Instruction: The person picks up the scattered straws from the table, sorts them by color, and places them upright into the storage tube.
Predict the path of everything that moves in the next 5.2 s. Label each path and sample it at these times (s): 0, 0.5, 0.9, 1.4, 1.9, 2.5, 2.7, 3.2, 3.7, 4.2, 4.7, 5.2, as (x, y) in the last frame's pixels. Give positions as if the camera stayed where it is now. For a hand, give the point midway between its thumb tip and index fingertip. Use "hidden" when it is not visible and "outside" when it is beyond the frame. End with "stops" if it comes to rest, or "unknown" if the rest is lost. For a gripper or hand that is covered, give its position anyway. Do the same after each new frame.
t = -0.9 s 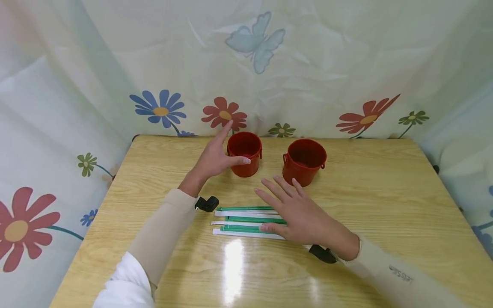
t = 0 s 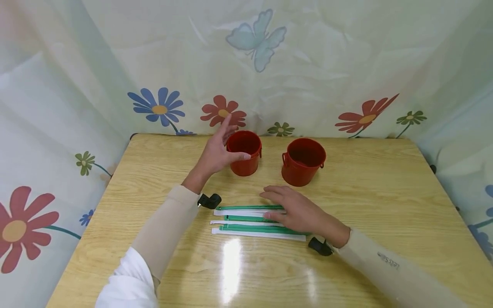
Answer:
green wrapped straw: (259, 207) (259, 207) (260, 204) (262, 202) (273, 162) (274, 127) (272, 120) (260, 103) (250, 99) (242, 100) (241, 108) (242, 117)
right hand: (273, 206) (280, 205) (284, 207) (293, 207) (295, 182) (287, 155) (285, 147) (270, 133) (260, 126) (253, 125) (251, 128) (252, 135)

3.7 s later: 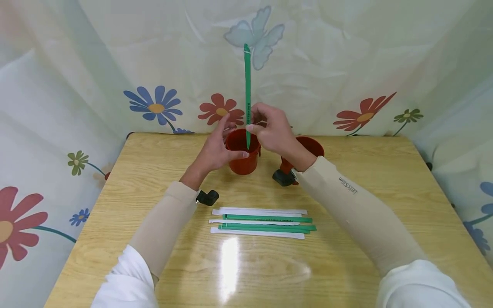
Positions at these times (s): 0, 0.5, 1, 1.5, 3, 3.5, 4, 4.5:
green wrapped straw: (248, 98) (240, 99) (239, 107) (240, 116) (236, 128) stops
right hand: (258, 125) (251, 124) (249, 127) (251, 134) (263, 168) (277, 208) (289, 229) (287, 228)

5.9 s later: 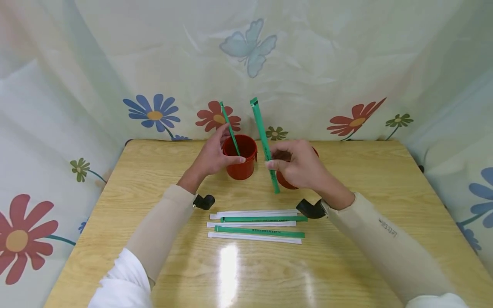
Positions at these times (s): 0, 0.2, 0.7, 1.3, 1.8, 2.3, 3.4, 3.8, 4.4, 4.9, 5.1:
green wrapped straw: (266, 146) (258, 132) (247, 104) (241, 118) (240, 129) (238, 131) stops
green wrapped straw: (264, 219) (264, 219) (264, 219) (264, 219) (264, 219) (264, 219) (264, 219) (264, 219) (263, 220) (264, 215) (265, 208)
right hand: (276, 164) (268, 153) (253, 123) (249, 129) (250, 140) (249, 144) (252, 174) (267, 214) (271, 221) (274, 217) (273, 212)

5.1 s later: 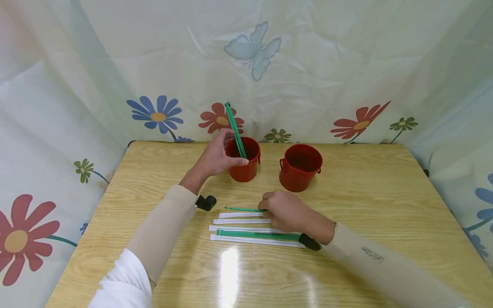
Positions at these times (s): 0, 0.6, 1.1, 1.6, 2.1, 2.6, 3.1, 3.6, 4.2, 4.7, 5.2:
green wrapped straw: (267, 211) (268, 172) (264, 149) (255, 110) (247, 119) (245, 131) (244, 135) stops
right hand: (275, 214) (276, 174) (272, 150) (263, 112) (254, 118) (253, 130) (253, 136) (260, 156) (272, 240) (273, 241) (272, 237)

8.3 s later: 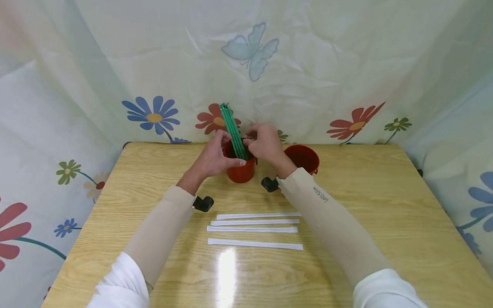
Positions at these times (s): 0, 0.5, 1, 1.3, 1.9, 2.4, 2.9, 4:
white wrapped straw: (255, 222) (255, 222) (255, 222) (256, 223) (259, 220) (262, 221) (280, 226) (325, 162)
left hand: (249, 150) (251, 150) (248, 139) (267, 134) (306, 155) (313, 158) stops
right hand: (255, 138) (257, 175) (268, 218) (270, 226) (277, 224) (282, 224) (308, 224) (331, 169)

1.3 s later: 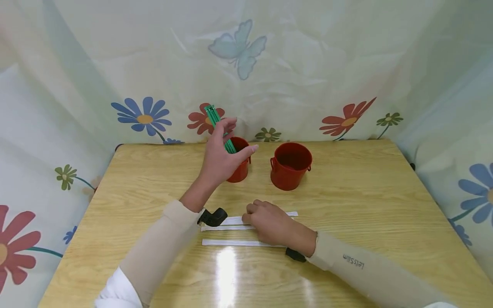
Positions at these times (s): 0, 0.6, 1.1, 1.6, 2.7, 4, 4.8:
white wrapped straw: (250, 222) (252, 219) (256, 220) (273, 224) (314, 160) (297, 126) (289, 144)
left hand: (257, 133) (298, 153) (305, 156) (302, 155) (302, 155) (304, 157) (306, 158)
right hand: (263, 224) (270, 222) (275, 222) (300, 222) (320, 168) (302, 135) (300, 144)

